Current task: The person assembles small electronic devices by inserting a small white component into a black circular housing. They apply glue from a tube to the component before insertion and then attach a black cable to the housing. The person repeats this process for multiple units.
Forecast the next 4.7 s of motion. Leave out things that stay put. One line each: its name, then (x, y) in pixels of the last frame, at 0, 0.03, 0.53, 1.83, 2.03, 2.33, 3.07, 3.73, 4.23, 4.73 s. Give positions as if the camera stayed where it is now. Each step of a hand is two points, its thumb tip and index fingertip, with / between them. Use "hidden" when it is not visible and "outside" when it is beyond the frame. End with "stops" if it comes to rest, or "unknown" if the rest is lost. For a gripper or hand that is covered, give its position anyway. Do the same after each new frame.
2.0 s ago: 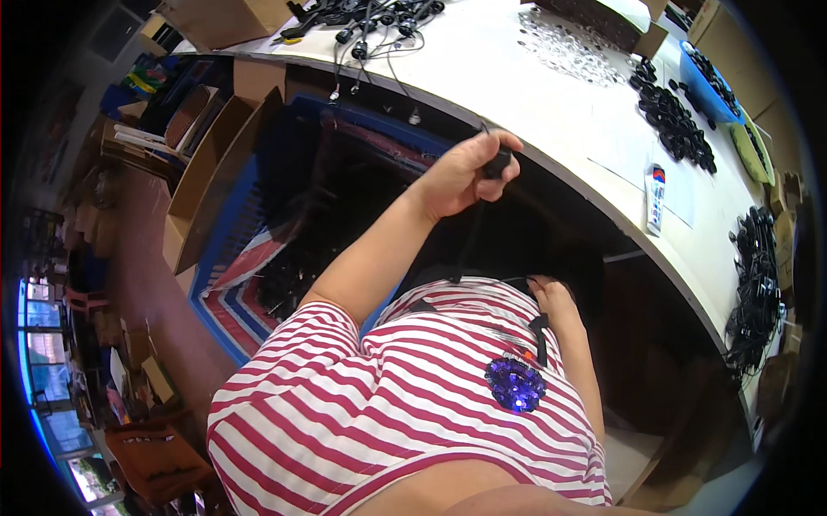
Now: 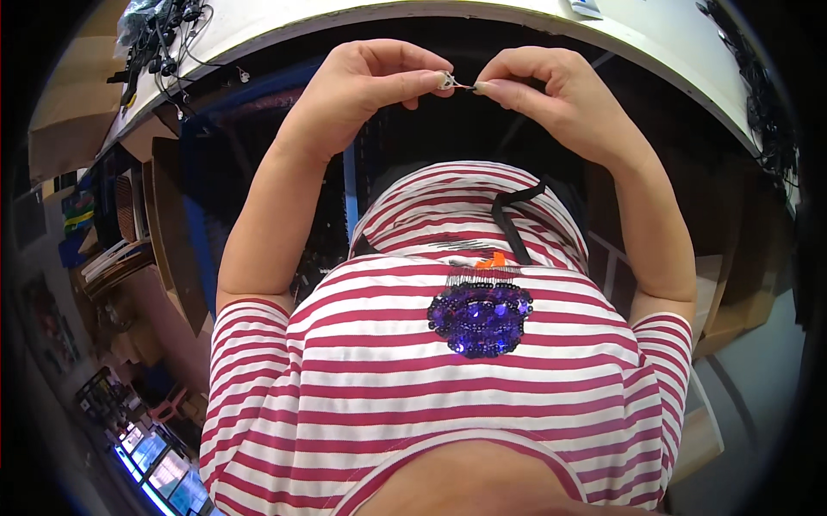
black lamp housing with stem and cable: hidden hidden hidden hidden (590, 170) (587, 191) hidden hidden hidden hidden
small white wired LED board: (447, 81) (448, 84) (454, 105) (535, 93) (547, 93) (578, 113) (545, 112) (435, 96) (481, 79) (496, 90)
left hand: (441, 80)/(448, 72) (443, 83)/(449, 73) (448, 107)/(449, 102) (466, 90)/(447, 93) (539, 82)/(522, 81) (582, 115)/(572, 107) (538, 112)/(530, 109) (426, 101)/(424, 102) (462, 78)/(469, 86) (485, 95)/(485, 98)
right hand: (490, 93)/(487, 92) (492, 91)/(489, 92) (501, 94)/(496, 103) (495, 114)/(491, 120) (557, 111)/(553, 115) (577, 125)/(570, 127) (553, 131)/(540, 143) (460, 89)/(457, 99) (506, 90)/(500, 81) (519, 95)/(510, 80)

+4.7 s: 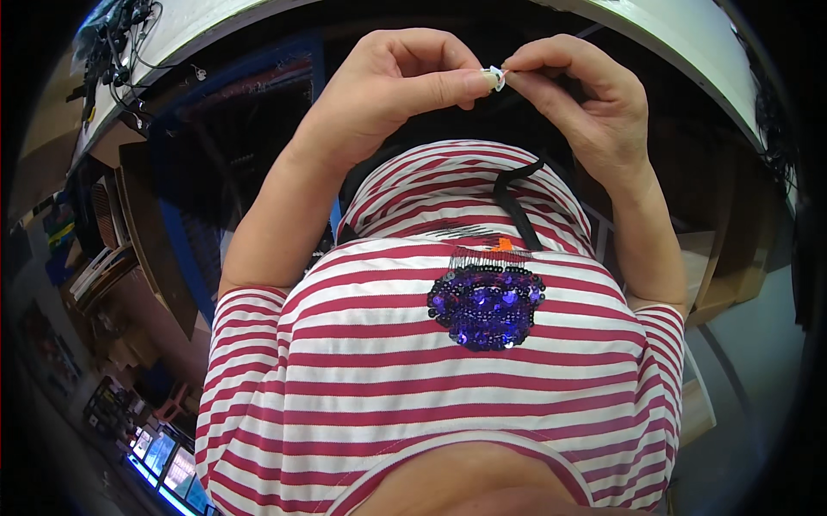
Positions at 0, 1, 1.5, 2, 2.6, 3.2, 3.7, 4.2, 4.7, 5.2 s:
black lamp housing with stem and cable: hidden hidden (431, 35) outside outside outside outside outside outside outside
small white wired LED board: (496, 79) (483, 22) (455, 32) (419, 48) hidden hidden hidden hidden (486, 23) hidden
white glue tube: outside outside outside outside (508, 14) (522, 36) (532, 37) (534, 39) (552, 21) (694, 20)
left hand: (485, 87)/(484, 88) (465, 72)/(468, 49) (470, 56)/(478, 37) outside outside (510, 2)/outside (519, 3)/outside (521, 5)/outside outside (503, 26)/outside
right hand: (523, 84)/(514, 67) (506, 56)/(498, 34) (499, 116)/(493, 110) outside outside outside/(518, 5) outside/(538, 10) outside/(541, 12) outside outside

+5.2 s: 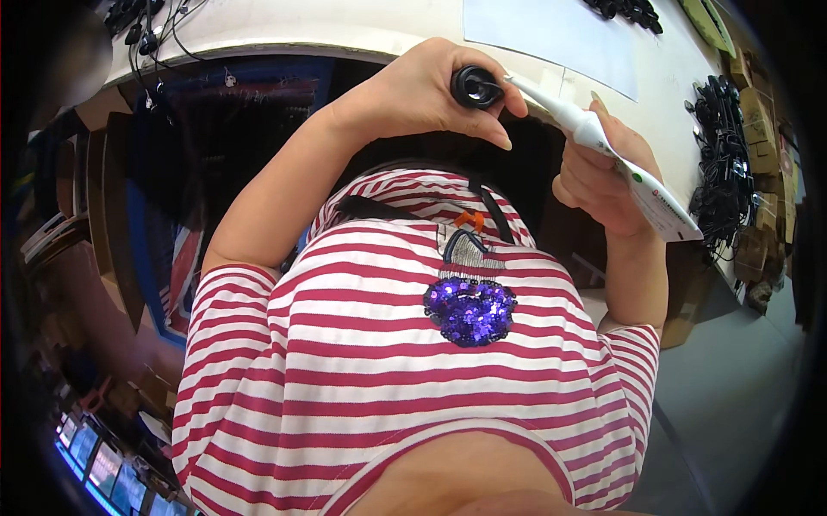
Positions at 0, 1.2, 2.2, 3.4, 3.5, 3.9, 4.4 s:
black lamp housing with stem and cable: (476, 88) (467, 97) (480, 75) (492, 75) (493, 84) (461, 41) (450, 113)
small white wired LED board: hidden hidden (564, 123) (528, 71) (525, 80) (470, 28) (444, 115)
white glue tube: (633, 178) (582, 167) (582, 93) stops
left hand: (504, 148)/(513, 111) (501, 147)/(507, 114) (498, 105)/(507, 76) (542, 115)/(556, 55) (534, 127)/(551, 64) (497, 75)/(500, 14) (443, 110)/(473, 105)
right hand: (602, 103)/(607, 160) (533, 104)/(518, 137) (587, 49)/(591, 60) (434, 140)/(436, 143) (434, 137)/(436, 138) (442, 149)/(447, 116) (449, 126)/(447, 113)

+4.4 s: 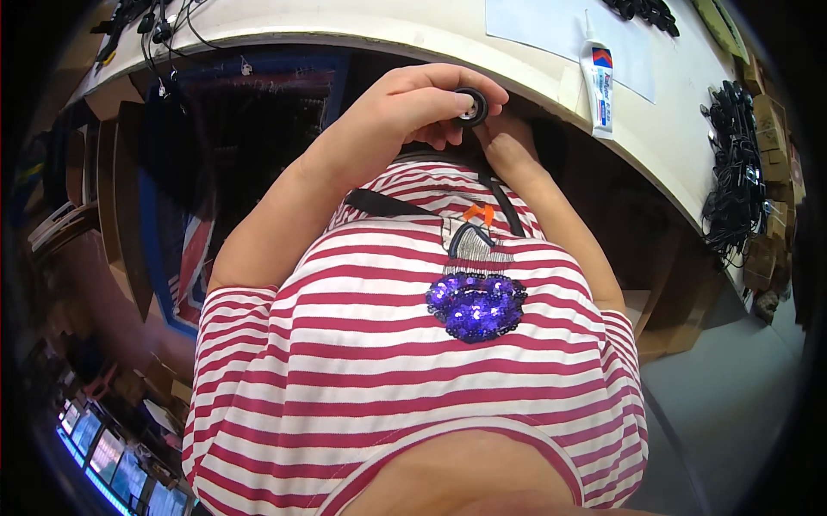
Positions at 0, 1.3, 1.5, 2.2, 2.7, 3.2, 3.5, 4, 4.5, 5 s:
black lamp housing with stem and cable: (470, 107) (397, 8) (346, 23) (364, 19) (419, 21) (492, 50) (481, 34) (478, 33) (498, 56) (534, 91)
small white wired LED board: (468, 108) (397, 8) (346, 21) (364, 17) (421, 16) hidden hidden hidden hidden hidden
small clear lens: hidden hidden hidden hidden outside (497, 46) (485, 30) (481, 28) (502, 53) (541, 89)
black ring cap: hidden hidden hidden hidden hidden hidden (635, 12) (631, 14) (627, 61) (581, 87)
left hand: (468, 103)/(496, 100) (400, 24)/outside (342, 57)/outside (358, 42)/(403, 13) (425, 46)/(438, 36) (490, 79)/(492, 66) (495, 66)/(495, 54) (495, 58)/(492, 54) (503, 84)/(508, 71) (519, 117)/(532, 102)
right hand: (467, 120)/(466, 107) outside outside outside outside (521, 58)/(507, 21) (621, 12)/(627, 8) (645, 18)/(639, 23) (627, 64)/(632, 54) (585, 110)/(584, 63)

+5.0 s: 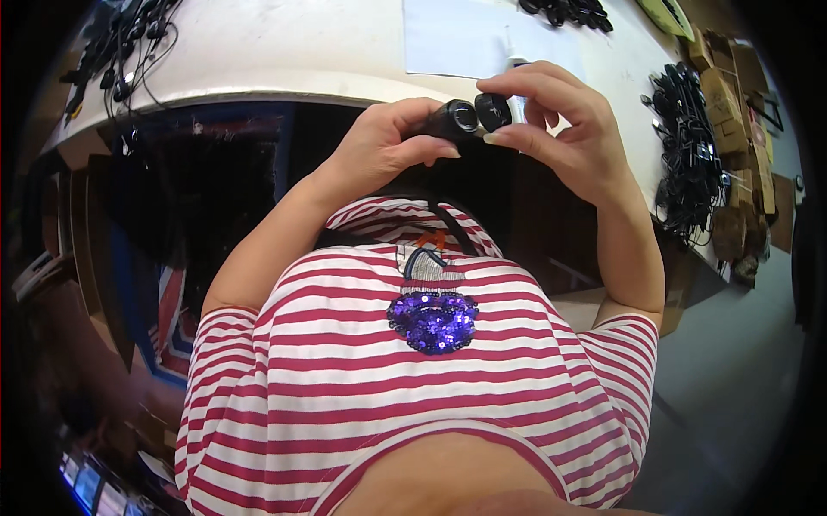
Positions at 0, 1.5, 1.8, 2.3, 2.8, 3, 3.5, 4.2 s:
black lamp housing with stem and cable: (456, 120) (438, 99) (265, 160) (85, 127) (288, 10) outside (696, 117) hidden
black ring cap: (492, 111) (459, 82) (421, 57) (353, 22) outside outside hidden hidden
left hand: (443, 148)/(456, 131) (446, 131)/(449, 104) (136, 91)/(187, 39) (96, 143)/(131, 97) (284, 38)/outside (355, 16)/outside (288, 80)/(298, 49) (178, 42)/(174, 26)
right hand: (500, 132)/(493, 87) (450, 112)/(473, 92) (403, 179)/(390, 149) (380, 163)/(386, 163) (393, 176)/(399, 158) (597, 169)/(604, 141) (730, 146)/(729, 143) (505, 121)/(499, 103)

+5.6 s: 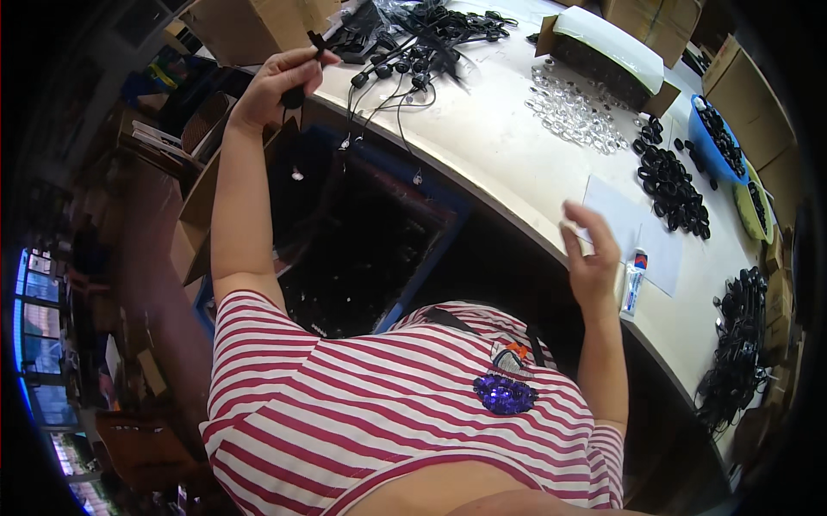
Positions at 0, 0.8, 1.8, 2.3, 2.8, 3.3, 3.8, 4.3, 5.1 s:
black lamp housing with stem and cable: (293, 94) (450, 160) (503, 235) (532, 309) (536, 317) (540, 325) (544, 333) (545, 337) (536, 339)
small white wired LED board: (297, 174) (427, 137) (484, 185) (563, 261) (508, 270) (516, 273) (527, 275) (531, 283) (533, 289)
left hand: (317, 66)/(337, 64) (406, 160)/(463, 158) (492, 240)/(521, 212) (536, 316)/(548, 305) (504, 261)/(507, 264) (508, 281)/(526, 261) (519, 277)/(527, 267) (524, 284)/(524, 280) (526, 286)/(529, 286)
right hand: (566, 228)/(570, 205) (516, 278)/(521, 284) (544, 308)/(546, 288) (557, 280)/(557, 271) (524, 289)/(528, 283) (532, 290)/(536, 284) (536, 294)/(530, 301) (546, 295)/(540, 300) (544, 298)/(536, 294)

